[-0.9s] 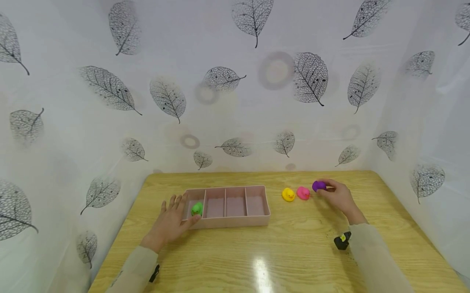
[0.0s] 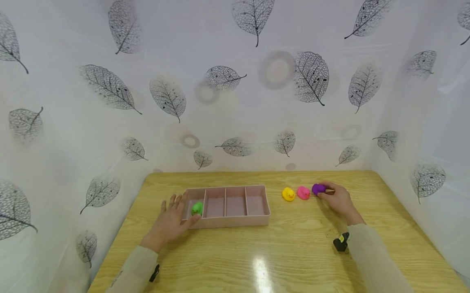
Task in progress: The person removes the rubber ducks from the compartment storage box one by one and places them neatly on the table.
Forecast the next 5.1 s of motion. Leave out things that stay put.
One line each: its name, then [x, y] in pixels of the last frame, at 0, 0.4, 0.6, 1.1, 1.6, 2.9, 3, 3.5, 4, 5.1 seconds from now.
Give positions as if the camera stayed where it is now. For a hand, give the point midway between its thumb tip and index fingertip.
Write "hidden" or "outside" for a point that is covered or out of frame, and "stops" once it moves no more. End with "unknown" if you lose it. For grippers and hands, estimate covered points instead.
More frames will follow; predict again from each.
right hand: [319, 190] [319, 190] [318, 191] [318, 190] [319, 186] [277, 177] [272, 177] [253, 181] [228, 192] [197, 206]

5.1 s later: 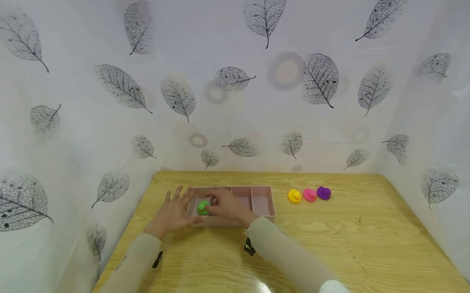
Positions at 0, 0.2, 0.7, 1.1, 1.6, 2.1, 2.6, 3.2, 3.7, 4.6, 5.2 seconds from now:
green rubber duck: [203, 208] [203, 208] [204, 206] [203, 207] [203, 207] [203, 206] [203, 200] [212, 195] [224, 192] [246, 187] [262, 185]
right hand: [204, 205] [203, 206] [202, 207] [200, 208] [200, 209] [200, 207] [200, 200] [208, 199] [219, 195] [240, 191] [257, 187]

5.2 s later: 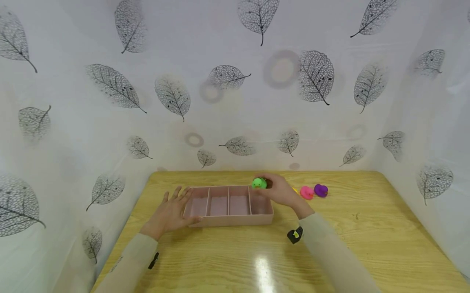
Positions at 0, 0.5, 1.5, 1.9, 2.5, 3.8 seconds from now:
green rubber duck: [259, 184] [277, 181] [308, 178] [318, 179] [326, 180] [335, 185]
right hand: [254, 186] [273, 182] [308, 178] [318, 179] [326, 180] [336, 183]

